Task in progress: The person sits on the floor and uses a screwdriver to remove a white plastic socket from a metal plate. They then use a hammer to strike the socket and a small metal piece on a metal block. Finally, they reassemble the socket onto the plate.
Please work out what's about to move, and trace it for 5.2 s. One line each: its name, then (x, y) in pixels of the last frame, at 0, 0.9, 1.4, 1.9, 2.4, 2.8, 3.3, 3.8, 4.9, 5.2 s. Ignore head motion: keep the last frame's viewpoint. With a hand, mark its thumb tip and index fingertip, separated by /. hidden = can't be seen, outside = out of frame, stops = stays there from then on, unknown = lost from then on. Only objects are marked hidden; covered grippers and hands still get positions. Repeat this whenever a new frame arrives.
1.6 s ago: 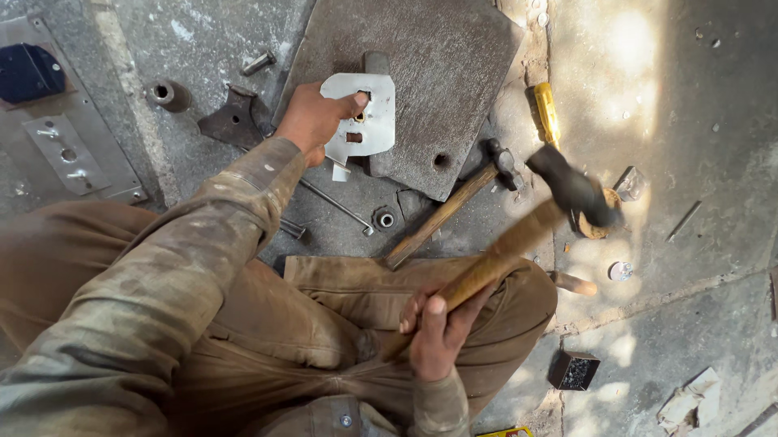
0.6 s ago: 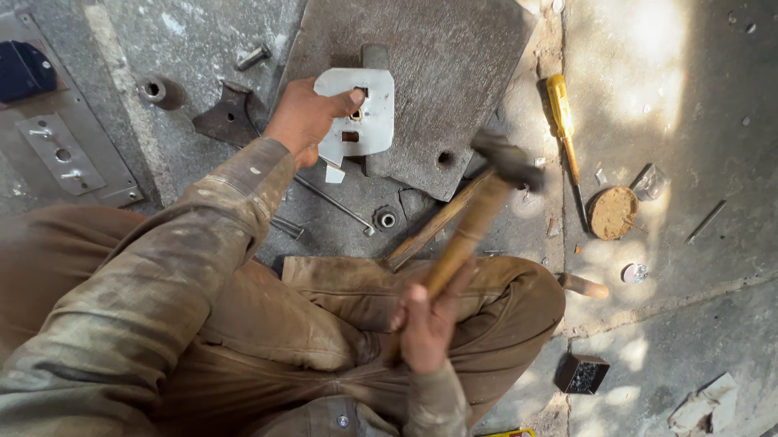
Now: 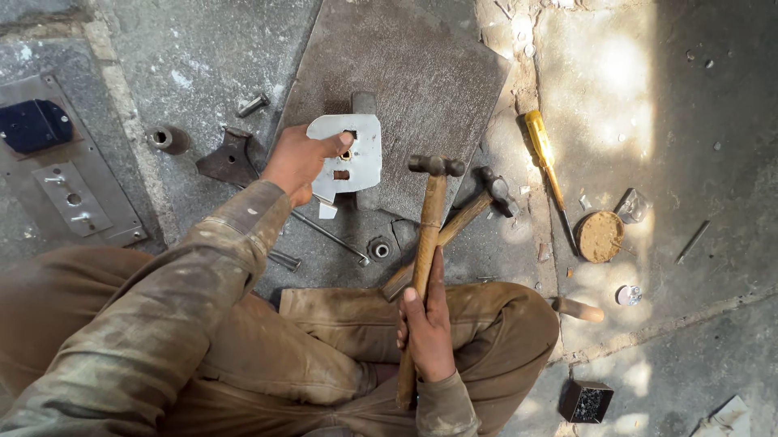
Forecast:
ball-peen hammer with long light wooden handle: (423, 265) (421, 232) (426, 235) (461, 243) (500, 254) (492, 254) (407, 251) (450, 222) (454, 244) (431, 253)
right hand: (409, 290)/(440, 251) (420, 252)/(444, 216) (421, 262)/(445, 226) (435, 277)/(470, 240) (443, 286)/(465, 267) (448, 274)/(474, 238) (418, 266)/(417, 251) (434, 248)/(460, 213) (447, 259)/(459, 224) (436, 264)/(434, 245)

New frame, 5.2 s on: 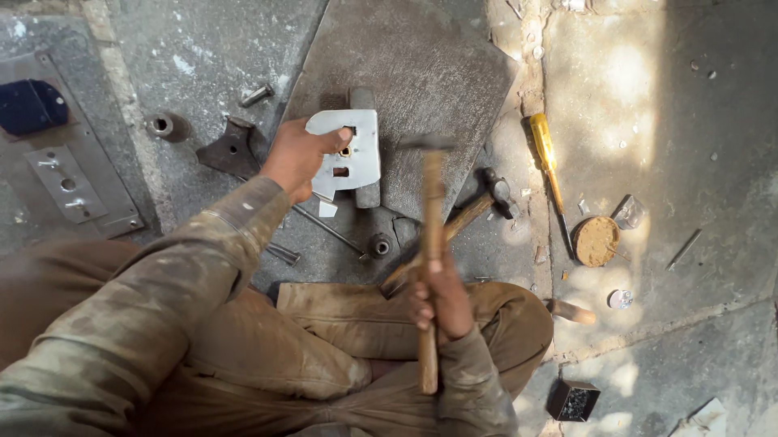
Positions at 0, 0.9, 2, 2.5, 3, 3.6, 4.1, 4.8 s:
white metal cover plate with cut-outs: (345, 152) (345, 151) (346, 161) (353, 158) (354, 171) (355, 167) (357, 164) (348, 153)
ball-peen hammer with long light wooden handle: (432, 246) (441, 273) (412, 258) (469, 234) (415, 250) (437, 252) (451, 230) (412, 285)
left hand: (345, 132)/(346, 122) (348, 135)/(348, 126) (355, 143)/(352, 137) (354, 147)/(355, 143) (358, 149)/(357, 145) (358, 149)/(358, 144) (358, 148)/(357, 143) (353, 140)/(353, 131)
right hand: (436, 258)/(434, 238) (437, 277)/(439, 266) (422, 268)/(430, 233) (452, 252)/(442, 253) (424, 253)/(436, 218) (439, 254)/(441, 223) (442, 247)/(454, 209) (415, 293)/(418, 254)

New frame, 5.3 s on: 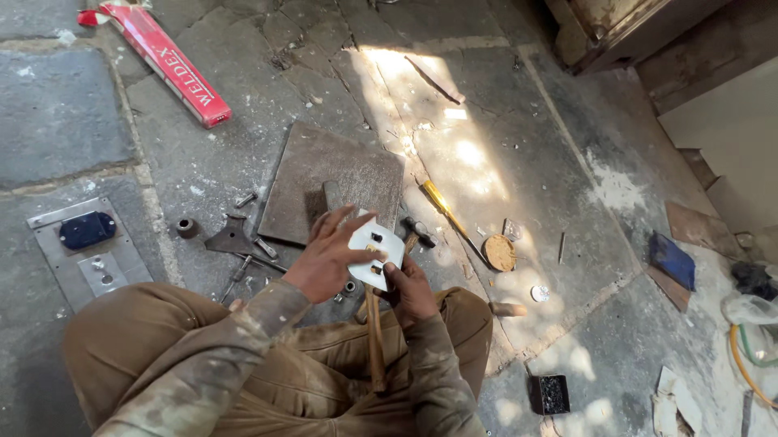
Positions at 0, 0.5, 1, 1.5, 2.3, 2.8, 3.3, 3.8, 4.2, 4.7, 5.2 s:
white metal cover plate with cut-outs: (376, 255) (334, 221) (328, 210) (331, 212) (329, 211) (324, 210) stops
ball-peen hammer with long light wooden handle: (373, 313) (380, 299) (388, 274) (388, 268) (416, 229) (380, 249) (379, 253) (385, 247) (384, 251) (403, 237) (416, 231)
left hand: (343, 254)/(368, 237) (336, 206)/(333, 202) (328, 203)/(323, 201) (329, 202)/(323, 202) (327, 201)/(320, 201) (326, 201)/(321, 200) (323, 200)/(318, 200) stops
right hand: (393, 264)/(386, 248) (367, 291)/(388, 257) (383, 275)/(388, 256) (388, 260)/(398, 241) (397, 235)/(410, 222) (384, 240)/(394, 222) (378, 249)/(386, 229) (383, 248)/(390, 229) (380, 251)/(388, 231) (390, 246)/(405, 229) (390, 251)/(405, 231)

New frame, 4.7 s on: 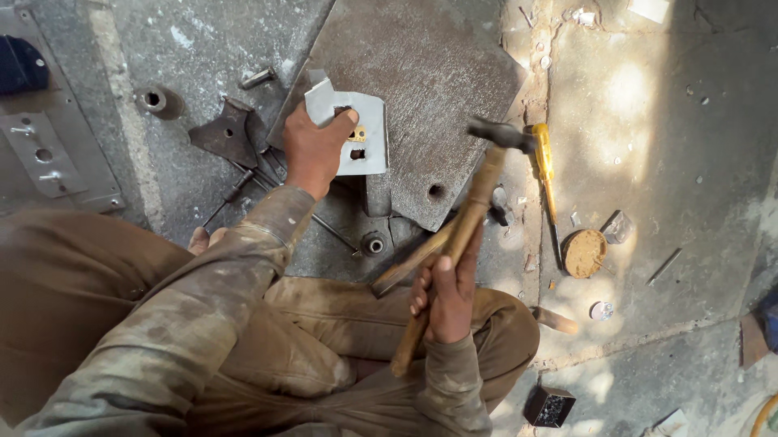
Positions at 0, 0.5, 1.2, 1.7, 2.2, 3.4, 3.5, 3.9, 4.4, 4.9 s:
white metal cover plate with cut-outs: (354, 132) (355, 131) (355, 125) (359, 128) (356, 140) outside outside outside outside (419, 416)
ball-peen hammer with long light wooden handle: (462, 233) (485, 231) (447, 242) (414, 224) (405, 228) (423, 265) stops
rectangular metal base plate with dark blue lock box: (39, 121) (39, 121) (39, 121) (39, 121) (39, 121) outside outside (394, 368) (450, 428) (433, 394)
left hand: (351, 115)/(341, 107) (354, 117)/(343, 109) (355, 115)/(345, 108) (358, 112)/(345, 102) (360, 115)/(349, 109) (26, 116)/(3, 64) (3, 102)/outside (352, 403)/(382, 377) outside/(438, 406) (415, 408)/(402, 374)
right hand: (436, 255)/(470, 222) (433, 258)/(469, 223) (405, 273)/(445, 238) (396, 245)/(430, 204) (411, 223)/(441, 193) outside outside outside outside/(459, 422) (434, 420)/(445, 422)

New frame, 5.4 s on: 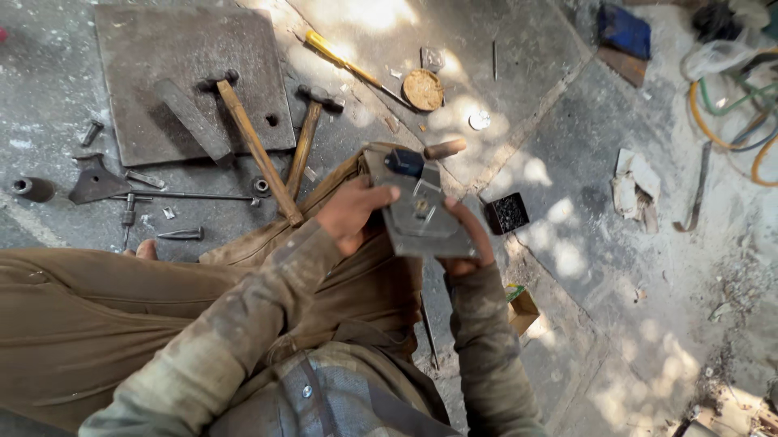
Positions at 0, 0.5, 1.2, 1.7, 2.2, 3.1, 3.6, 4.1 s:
white metal cover plate with cut-outs: (422, 209) (446, 150) (398, 249) (397, 247) (397, 234) (394, 242) (390, 239) (258, 169)
rectangular metal base plate with dark blue lock box: (417, 200) (449, 154) (393, 222) (393, 220) (393, 215) (393, 214) (384, 214) (204, 151)
left hand: (393, 191)/(396, 191) (416, 131)/(419, 131) (376, 240)/(364, 223) (377, 224)/(363, 225) (377, 208)/(370, 209) (370, 229)/(357, 217) (369, 223)/(359, 212) (214, 142)/(197, 121)
right hand: (456, 207)/(439, 206) (479, 143)/(474, 148) (419, 233)/(423, 247) (423, 238)/(421, 245) (427, 230)/(424, 239) (415, 238)/(416, 239) (419, 253)/(423, 239) (332, 188)/(326, 170)

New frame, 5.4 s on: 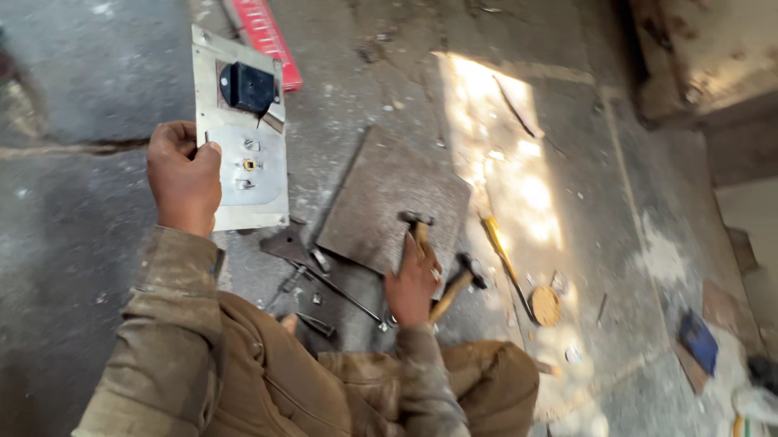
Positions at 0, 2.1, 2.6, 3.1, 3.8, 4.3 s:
white metal cover plate with cut-outs: (247, 165) hidden (349, 235) stops
ball-peen hammer with long light wooden handle: (417, 261) hidden (340, 403) stops
ball-peen hammer with shorter dark wooden handle: (450, 295) (450, 295) (450, 295) (450, 295) (450, 295) (425, 301)
rectangular metal base plate with dark blue lock box: (241, 131) (353, 218) stops
small flat rectangular metal piece: (529, 148) hidden (485, 176) (322, 229) (337, 187) (358, 229)
left hand: (214, 144)/(201, 130) (494, 147)/(488, 142) (466, 172)/(466, 166) (319, 212)/(317, 206) (333, 195)/(329, 183) (347, 251)/(352, 213)
right hand: (383, 267)/(406, 234) (320, 379)/(311, 374) (332, 350)/(321, 343) (350, 346)/(343, 328) (399, 317)/(414, 290) (417, 295)/(444, 276)

